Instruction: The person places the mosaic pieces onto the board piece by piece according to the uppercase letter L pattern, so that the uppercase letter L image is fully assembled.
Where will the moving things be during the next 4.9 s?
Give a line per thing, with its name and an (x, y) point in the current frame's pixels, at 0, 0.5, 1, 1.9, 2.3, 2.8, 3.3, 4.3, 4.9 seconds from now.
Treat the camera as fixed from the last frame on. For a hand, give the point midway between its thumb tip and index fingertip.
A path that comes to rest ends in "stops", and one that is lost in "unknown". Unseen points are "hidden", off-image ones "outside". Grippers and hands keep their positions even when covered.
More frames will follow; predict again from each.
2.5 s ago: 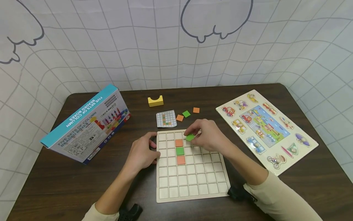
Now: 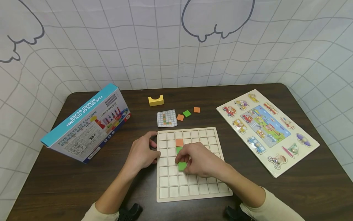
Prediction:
right hand: (181, 165) (181, 167) (182, 167) (182, 159) (188, 146) (193, 129) (197, 115) (194, 110) (194, 111)

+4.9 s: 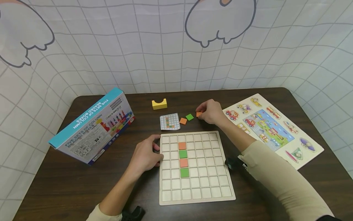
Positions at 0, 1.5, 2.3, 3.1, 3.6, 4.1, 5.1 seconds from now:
orange square mosaic tile: (199, 114) (198, 120) (194, 128) (192, 141) (191, 150) (189, 156) (186, 168)
right hand: (197, 114) (195, 120) (192, 128) (190, 141) (188, 150) (186, 155) (184, 167)

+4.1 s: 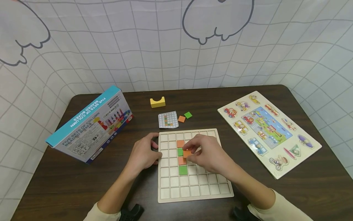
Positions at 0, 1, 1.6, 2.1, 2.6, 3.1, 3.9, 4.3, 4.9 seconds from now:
orange square mosaic tile: (187, 154) (184, 166) (183, 176) (184, 180) stops
right hand: (185, 153) (183, 165) (184, 174) (184, 177) (184, 178) (184, 178) (183, 176) (186, 166) (189, 139)

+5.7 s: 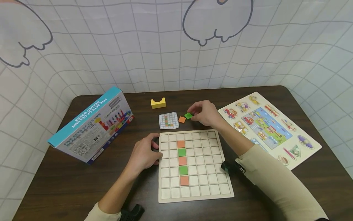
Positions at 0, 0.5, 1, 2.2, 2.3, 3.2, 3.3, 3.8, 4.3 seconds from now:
green square mosaic tile: (188, 116) (188, 116) (188, 116) (192, 118) (192, 119) (192, 128) (192, 130) (192, 137) (193, 144)
right hand: (189, 116) (186, 116) (185, 117) (188, 119) (188, 119) (189, 129) (189, 130) (188, 138) (189, 145)

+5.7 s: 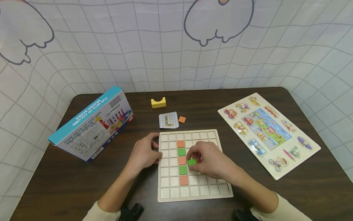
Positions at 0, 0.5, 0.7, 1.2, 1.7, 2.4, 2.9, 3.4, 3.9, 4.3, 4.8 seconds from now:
green square mosaic tile: (192, 162) (192, 169) (192, 171) (193, 176) (194, 179) stops
right hand: (188, 163) (188, 171) (188, 172) (192, 174) (194, 176) (194, 176) (192, 170) (192, 149) (188, 129) (183, 121) (181, 119)

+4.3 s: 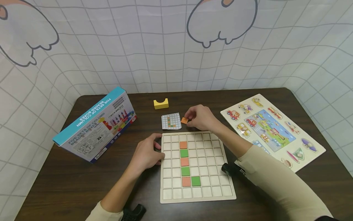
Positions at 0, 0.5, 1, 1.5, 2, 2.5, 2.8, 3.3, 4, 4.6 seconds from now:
orange square mosaic tile: (185, 121) (184, 120) (184, 121) (186, 122) (187, 122) (191, 125) (192, 127) (195, 133) (200, 148) (203, 159)
right hand: (186, 122) (183, 120) (183, 121) (184, 122) (186, 123) (188, 124) (190, 126) (192, 133) (198, 148) (202, 159)

